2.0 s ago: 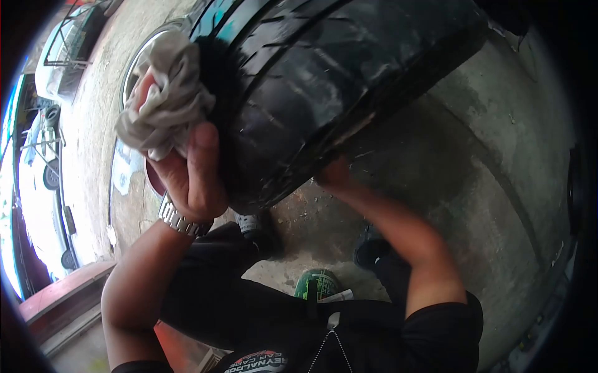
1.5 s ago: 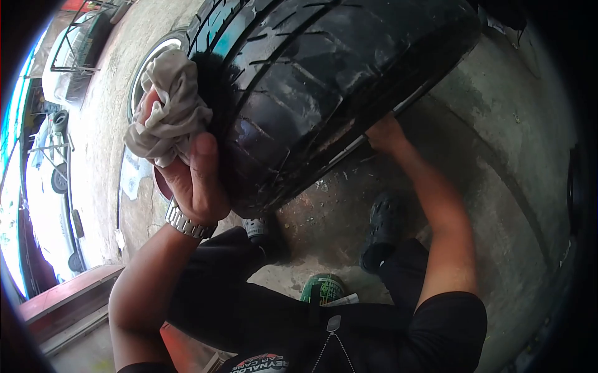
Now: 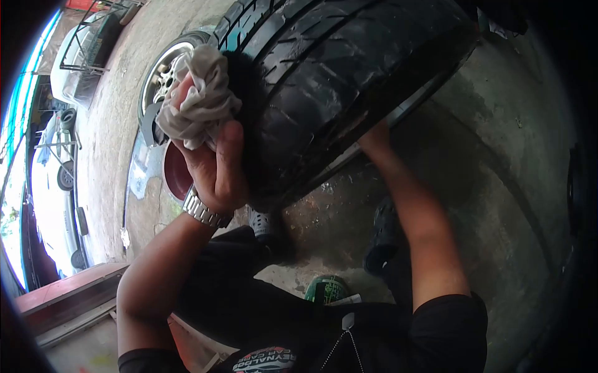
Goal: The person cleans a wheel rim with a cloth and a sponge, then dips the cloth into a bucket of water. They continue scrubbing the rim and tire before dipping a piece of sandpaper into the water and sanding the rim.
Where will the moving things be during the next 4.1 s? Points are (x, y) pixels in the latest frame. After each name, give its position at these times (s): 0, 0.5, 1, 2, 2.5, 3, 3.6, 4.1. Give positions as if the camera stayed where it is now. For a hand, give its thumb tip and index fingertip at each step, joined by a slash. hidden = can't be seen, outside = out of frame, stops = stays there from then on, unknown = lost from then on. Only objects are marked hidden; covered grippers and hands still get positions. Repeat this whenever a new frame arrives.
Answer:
crumpled light grey cloth: (199, 98) (202, 98) (193, 104) (195, 99) (195, 100) (200, 104) (204, 105) (200, 117)
left hand: (231, 132)/(188, 89) (233, 129)/(184, 80) (221, 133)/(179, 94) (223, 128)/(178, 88) (229, 131)/(181, 90) (226, 130)/(180, 87) (222, 120)/(174, 77) (220, 121)/(173, 82)
right hand: (352, 128)/(345, 119) (347, 130)/(342, 127) (350, 130)/(339, 119) (339, 139)/(331, 128) (352, 144)/(344, 135) (356, 138)/(352, 131) (344, 141)/(342, 135) (341, 138)/(341, 138)

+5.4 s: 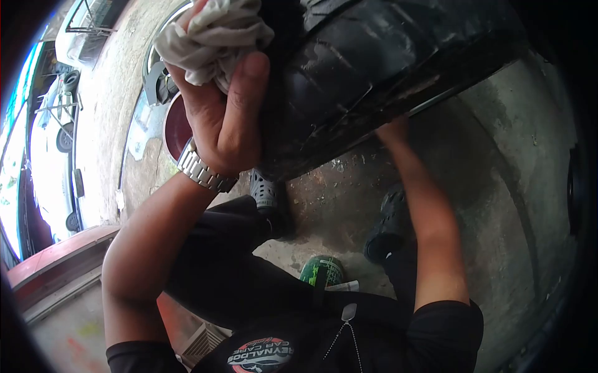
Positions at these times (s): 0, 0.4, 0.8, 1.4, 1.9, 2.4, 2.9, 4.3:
crumpled light grey cloth: (215, 39) (217, 35) (219, 36) (202, 65) (377, 59) (418, 69) (421, 65) (220, 128)
yellow-green sponge with dark sandpaper: hidden hidden (413, 104) (392, 116) (465, 172) (455, 181) (447, 190) (435, 222)
left hand: (232, 64)/(192, 22) (233, 63)/(193, 24) (240, 64)/(196, 21) (225, 107)/(205, 56) (418, 118)/(401, 93) (423, 74)/(410, 58) (428, 79)/(407, 68) (226, 134)/(226, 133)
right hand: (363, 110)/(363, 104) (355, 115)/(354, 107) (374, 111)/(371, 105) (395, 120)/(393, 116) (471, 173)/(468, 165) (468, 182)/(460, 175) (460, 189)/(455, 185) (437, 222)/(441, 213)

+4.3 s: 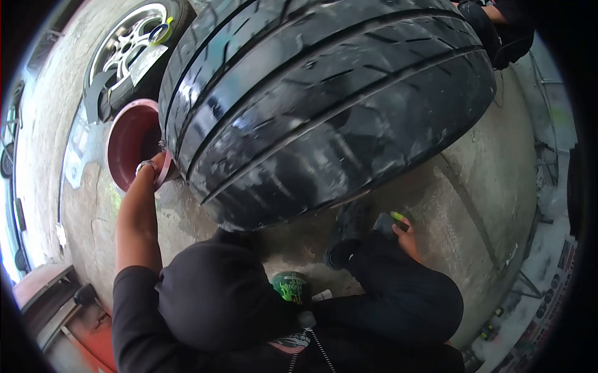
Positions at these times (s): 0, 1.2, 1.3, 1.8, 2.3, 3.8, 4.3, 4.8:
crumpled light grey cloth: (163, 149) (389, 119) (362, 97) (351, 90) (436, 229) (452, 87) (447, 65) (446, 61)
yellow-green sponge with dark sandpaper: (392, 224) (407, 207) (407, 211) (398, 210) (389, 202) hidden hidden hidden
left hand: (171, 156)/(169, 155) (386, 126)/(389, 116) (370, 106)/(366, 92) (364, 102)/(349, 82) (420, 212)/(471, 215) (455, 91)/(488, 55) (449, 86)/(465, 43) (448, 82)/(465, 42)
right hand: (394, 224)/(396, 215) (416, 207)/(412, 197) (416, 210)/(412, 199) (404, 210)/(398, 195) (401, 199)/(392, 187) (313, 149)/(308, 146) (349, 123)/(346, 114) (334, 136)/(330, 131)

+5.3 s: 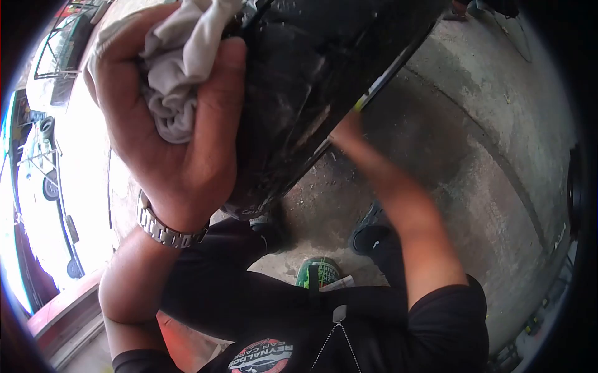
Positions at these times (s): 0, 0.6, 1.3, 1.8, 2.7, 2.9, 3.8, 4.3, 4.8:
crumpled light grey cloth: (182, 70) (186, 77) (181, 71) (182, 74) (189, 79) (184, 78) (192, 66) (197, 56) (200, 51)
left hand: (219, 57)/(169, 8) (217, 57)/(160, 9) (212, 61)/(154, 16) (221, 55)/(163, 9) (224, 53)/(168, 8) (225, 47)/(171, 3) (234, 43)/outside (246, 30)/outside (237, 37)/outside
right hand: (323, 115)/(319, 102) (323, 114)/(320, 107) (325, 121)/(320, 109) (320, 116)/(317, 103) (331, 118)/(326, 109) (335, 111)/(330, 102) (323, 121)/(317, 113) (339, 115)/(331, 107) (319, 119)/(315, 112)

